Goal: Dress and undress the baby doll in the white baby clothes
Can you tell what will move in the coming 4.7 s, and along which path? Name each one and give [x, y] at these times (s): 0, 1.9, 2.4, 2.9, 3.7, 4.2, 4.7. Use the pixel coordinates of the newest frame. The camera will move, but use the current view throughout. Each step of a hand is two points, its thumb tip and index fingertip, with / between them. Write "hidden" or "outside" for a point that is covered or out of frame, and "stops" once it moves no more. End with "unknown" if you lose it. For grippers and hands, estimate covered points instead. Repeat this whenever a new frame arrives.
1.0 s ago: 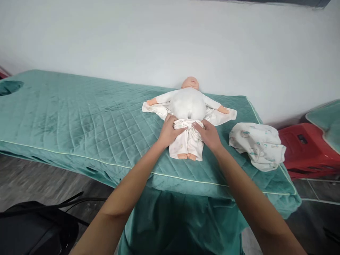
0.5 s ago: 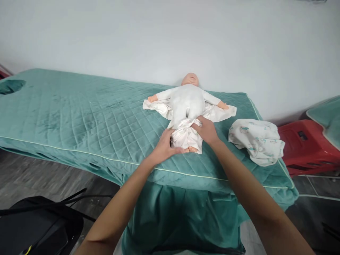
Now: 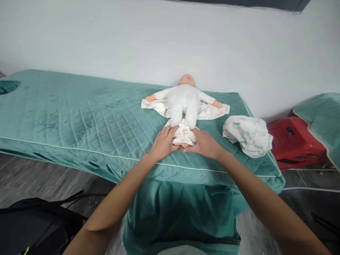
baby doll: [185, 98] [184, 102] [151, 93] [121, 91] stops
cream baby pants: [184, 135] [150, 122] [150, 122] [150, 122] [164, 122] [200, 114] [152, 135]
cream baby shirt: [208, 111] [208, 111] [208, 111] [208, 111] [192, 107] [203, 116] [165, 128]
left hand: [182, 147]/[179, 127] [179, 102]/[180, 106] [135, 86]/[141, 96] [109, 94]/[106, 94] [171, 95]/[176, 85] [193, 92]/[198, 78] [148, 131]/[148, 115]
right hand: [183, 149]/[189, 136] [185, 85]/[196, 81] [152, 74]/[162, 74] [140, 81]/[147, 85] [179, 86]/[177, 87] [201, 130]/[197, 121] [153, 129]/[142, 135]

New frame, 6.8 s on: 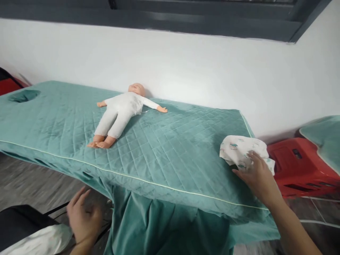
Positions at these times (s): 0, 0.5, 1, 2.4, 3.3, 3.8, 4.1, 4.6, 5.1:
white baby shirt with teal print: [244, 153] [213, 141] [200, 146] [187, 137] [187, 138] stops
white baby pants with teal print: hidden hidden hidden hidden [279, 154] [240, 144] [241, 144] [242, 144] [244, 148]
left hand: [99, 201]/[91, 184] [203, 150]/[196, 127] [186, 132]/[186, 134] [169, 125]/[177, 123] [166, 126]/[172, 123] stops
right hand: [236, 167]/[245, 152] [222, 126]/[220, 130] [206, 129]/[207, 130] [201, 137]/[206, 137] [296, 151]/[298, 149] [240, 141]/[245, 137] unknown

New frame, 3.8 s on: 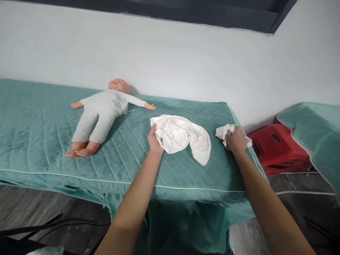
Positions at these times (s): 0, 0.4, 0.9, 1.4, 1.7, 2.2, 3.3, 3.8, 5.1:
white baby shirt with teal print: [180, 135] [180, 135] [180, 136] [180, 136] [179, 138] [177, 140] [180, 145] [176, 144] [179, 127]
white baby pants with teal print: [229, 135] [230, 135] [231, 135] [233, 138] [233, 138] [237, 141] stops
left hand: [157, 124]/[163, 121] [158, 124]/[164, 120] [158, 125]/[163, 120] [158, 125]/[163, 122] [155, 125]/[153, 125] [173, 124]/[172, 120] [156, 123]/[161, 116] [168, 130]/[164, 124] [170, 114]/[165, 111]

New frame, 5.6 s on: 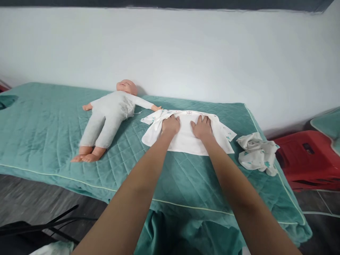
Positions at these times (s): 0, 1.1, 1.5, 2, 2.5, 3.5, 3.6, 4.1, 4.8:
left hand: [178, 117]/[173, 117] [174, 141]/[175, 134] [148, 122]/[143, 117] [139, 117]/[143, 116] [157, 127]/[157, 127] [143, 130]/[142, 127] [147, 131]/[146, 127] [163, 134]/[164, 137] [161, 134]/[162, 137]
right hand: [193, 122]/[202, 116] [186, 147]/[192, 135] [166, 119]/[174, 114] [174, 117]/[173, 113] [174, 118]/[173, 114] [168, 113]/[168, 110] [170, 114]/[169, 113] [191, 119]/[190, 113] [231, 119]/[231, 118]

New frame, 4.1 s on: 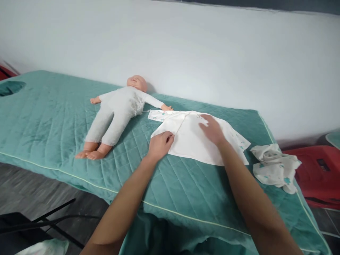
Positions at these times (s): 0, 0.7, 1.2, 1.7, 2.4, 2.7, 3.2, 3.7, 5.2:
white baby shirt with teal print: [198, 138] [206, 139] [207, 138] [204, 135] [202, 136] [205, 138] [199, 138] stops
left hand: [173, 136]/[173, 139] [171, 135]/[171, 139] [198, 151]/[196, 150] [231, 155]/[230, 153] [244, 165]/[237, 164] [198, 132]/[198, 129] [189, 123]/[187, 113] [188, 123]/[187, 112] [194, 127]/[192, 121]
right hand: [203, 123]/[202, 116] [245, 126]/[245, 125] [223, 127]/[224, 127] [223, 129]/[226, 129] [231, 126]/[232, 122] [202, 126]/[204, 118] [203, 129]/[212, 119] [208, 128]/[214, 119] [203, 129]/[205, 121]

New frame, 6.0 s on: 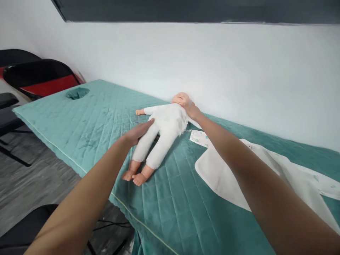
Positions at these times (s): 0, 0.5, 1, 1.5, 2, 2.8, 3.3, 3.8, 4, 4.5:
baby doll: [170, 119] [221, 124] [273, 165] [270, 166] [285, 172] [288, 173] [288, 173] [276, 168] stops
white baby shirt with teal print: [250, 174] [250, 174] [250, 174] [226, 177] [236, 174] [235, 175] [240, 178] [238, 173] [242, 174] [253, 177]
left hand: [156, 119]/[160, 128] [211, 126]/[210, 130] [271, 164]/[257, 162] [228, 150]/[225, 145] [226, 140]/[223, 142] [224, 140]/[223, 142] [234, 143]/[234, 144] [229, 146]/[224, 149] [234, 144]/[231, 147] [263, 138]/[263, 140]
right hand: [182, 102]/[186, 103] [225, 98]/[231, 96] [275, 135]/[280, 130] [231, 142]/[226, 135] [238, 142]/[237, 135] [233, 146]/[238, 144] [239, 143]/[237, 140] [319, 171]/[308, 168] [318, 167]/[308, 163] [304, 165]/[298, 155]

